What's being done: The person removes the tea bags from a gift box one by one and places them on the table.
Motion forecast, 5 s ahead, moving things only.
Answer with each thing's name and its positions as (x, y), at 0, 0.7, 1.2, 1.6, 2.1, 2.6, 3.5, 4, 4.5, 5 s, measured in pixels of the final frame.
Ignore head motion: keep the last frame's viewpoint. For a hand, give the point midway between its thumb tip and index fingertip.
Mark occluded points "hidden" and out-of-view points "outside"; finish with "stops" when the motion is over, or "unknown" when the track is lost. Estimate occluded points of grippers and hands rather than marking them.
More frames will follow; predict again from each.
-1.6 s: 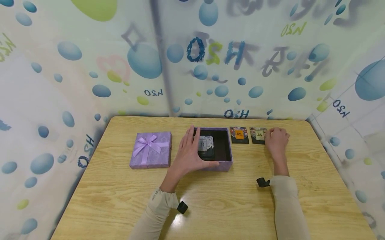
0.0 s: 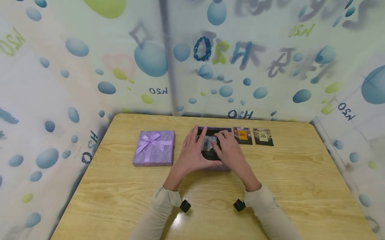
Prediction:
white and black tea bag: (209, 145) (207, 144) (207, 145) (207, 146) (207, 145) (206, 145) (207, 143) (211, 137) (229, 138) (238, 134)
right hand: (210, 139) (208, 152) (209, 147) (209, 147) (208, 150) (209, 149) (206, 147) (215, 141) (236, 140) (246, 138)

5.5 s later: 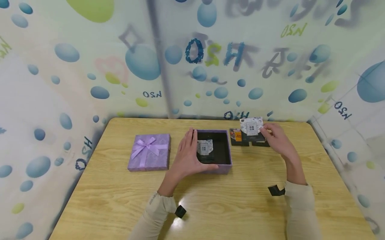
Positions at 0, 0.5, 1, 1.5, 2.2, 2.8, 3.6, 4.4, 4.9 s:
white and black tea bag: (253, 129) (268, 129) (276, 131) (281, 135) (280, 136) (279, 136) (277, 140) stops
right hand: (258, 132) (273, 130) (284, 132) (290, 137) (290, 138) (290, 139) (293, 135) (270, 126) (234, 127)

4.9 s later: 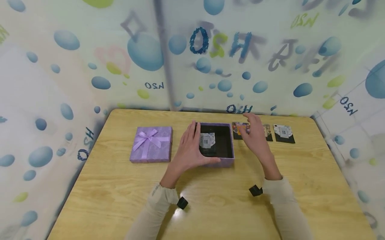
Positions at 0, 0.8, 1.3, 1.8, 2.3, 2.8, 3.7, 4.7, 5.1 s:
right hand: (237, 121) (205, 134) (207, 144) (205, 146) (207, 145) (207, 147) (206, 146) (203, 146) (209, 144)

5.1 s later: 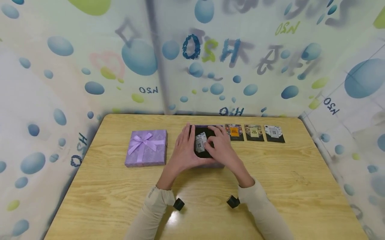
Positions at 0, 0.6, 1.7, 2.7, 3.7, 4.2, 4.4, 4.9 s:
white and black tea bag: (202, 144) (207, 143) (225, 143) (242, 135) (243, 150) (242, 152) stops
right hand: (203, 146) (212, 143) (229, 141) (247, 136) (249, 147) (249, 151) stops

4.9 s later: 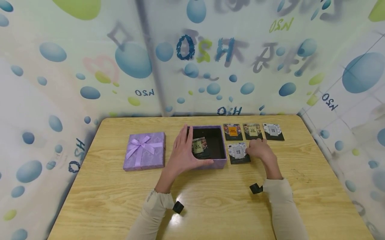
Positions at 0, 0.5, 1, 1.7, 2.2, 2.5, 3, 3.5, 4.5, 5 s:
white and black tea bag: (239, 153) (238, 152) (235, 152) (226, 157) stops
right hand: (247, 152) (244, 154) (245, 155) (232, 137) (206, 137) (198, 140) (200, 148) (199, 153) (202, 152) (203, 152)

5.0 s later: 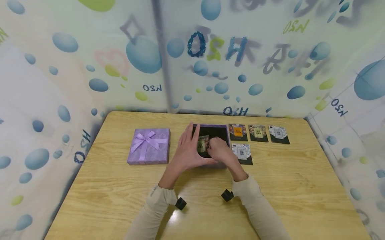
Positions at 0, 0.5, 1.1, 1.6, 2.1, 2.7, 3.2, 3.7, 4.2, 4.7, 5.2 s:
tea bag with pale green label: (203, 145) (203, 145) (203, 143) (203, 142) (205, 138) (216, 138) (224, 141) (227, 145) (228, 146) (231, 145) (232, 145)
right hand: (208, 150) (207, 151) (205, 147) (206, 146) (206, 142) (221, 141) (230, 143) (234, 147) (234, 149) (236, 147) (237, 145)

